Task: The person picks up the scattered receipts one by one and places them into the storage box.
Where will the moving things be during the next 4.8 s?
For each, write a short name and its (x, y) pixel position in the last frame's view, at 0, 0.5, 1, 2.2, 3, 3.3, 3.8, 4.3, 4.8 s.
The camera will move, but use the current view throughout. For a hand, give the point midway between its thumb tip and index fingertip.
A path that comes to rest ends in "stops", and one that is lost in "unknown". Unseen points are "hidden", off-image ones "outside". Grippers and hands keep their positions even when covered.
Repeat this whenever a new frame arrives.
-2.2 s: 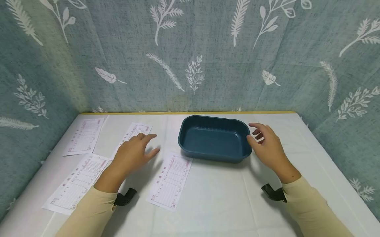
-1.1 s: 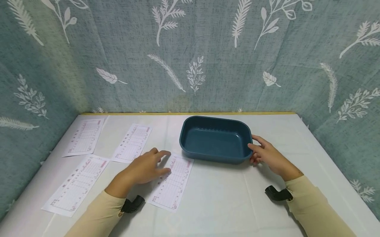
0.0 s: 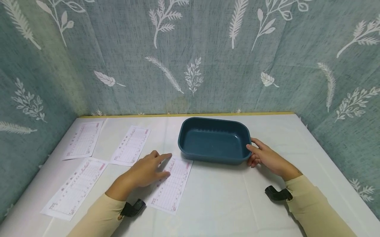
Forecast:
dark teal plastic storage box: (214, 140) (215, 141) (215, 140) (215, 140) (215, 140) (215, 140) (215, 140) (215, 143) (212, 148)
white paper receipt with red print: (170, 184) (170, 184) (170, 184) (170, 184) (169, 184) (170, 184) (171, 185) (173, 192) (177, 197)
left hand: (166, 164) (166, 165) (166, 165) (167, 166) (169, 165) (168, 163) (168, 160) (171, 171) (179, 178)

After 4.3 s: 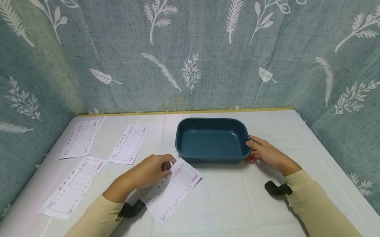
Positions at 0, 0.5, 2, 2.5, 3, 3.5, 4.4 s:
dark teal plastic storage box: (213, 140) (211, 145) (209, 147) stops
white paper receipt with red print: (172, 189) (175, 195) (190, 174) (194, 172) (195, 164) (195, 154) (197, 150)
left hand: (169, 169) (177, 175) (190, 156) (189, 155) (190, 148) (191, 143) (194, 139)
right hand: (241, 138) (238, 142) (236, 145) stops

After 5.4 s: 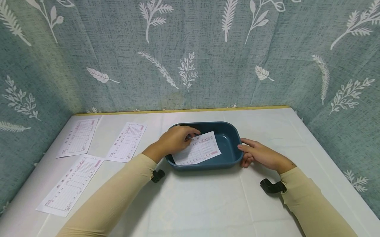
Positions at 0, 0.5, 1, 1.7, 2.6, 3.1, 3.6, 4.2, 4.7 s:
left hand: (191, 136) (191, 141) (191, 142) (190, 142) (155, 123) (129, 125) (124, 133) (122, 138) (121, 140)

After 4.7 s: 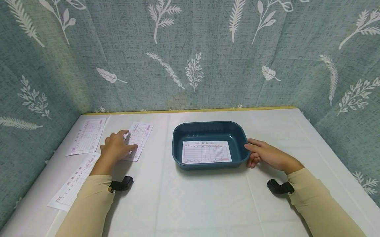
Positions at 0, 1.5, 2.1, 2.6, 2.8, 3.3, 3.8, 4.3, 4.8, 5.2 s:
white paper receipt with red print: (135, 141) (137, 140) (137, 139) (139, 138) (140, 137) (140, 136) (143, 133) (148, 132) (152, 131) (152, 124)
left hand: (128, 139) (128, 139) (129, 138) (125, 135) (124, 133) (126, 132) (127, 129) (131, 127) (134, 124) (134, 120)

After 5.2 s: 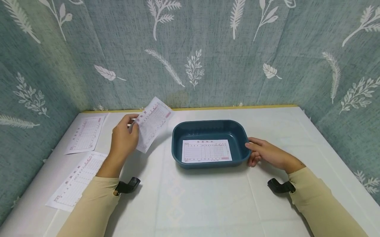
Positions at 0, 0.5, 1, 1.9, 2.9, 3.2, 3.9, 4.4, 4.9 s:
white paper receipt with red print: (151, 124) (153, 119) (155, 117) (176, 131) (184, 143) stops
left hand: (133, 119) (133, 116) (136, 113) (158, 124) (168, 137) stops

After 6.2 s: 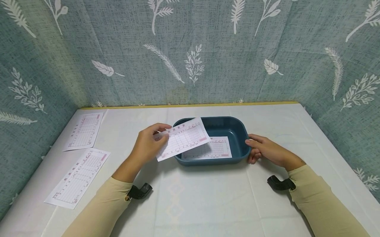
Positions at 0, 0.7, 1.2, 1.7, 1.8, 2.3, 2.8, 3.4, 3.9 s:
white paper receipt with red print: (181, 139) (187, 140) (193, 140) (202, 143) (204, 143) (206, 142) (204, 142) (207, 145) (207, 146)
left hand: (165, 132) (171, 133) (178, 131) (188, 132) (190, 132) (193, 133) (192, 131) (191, 136) (191, 136)

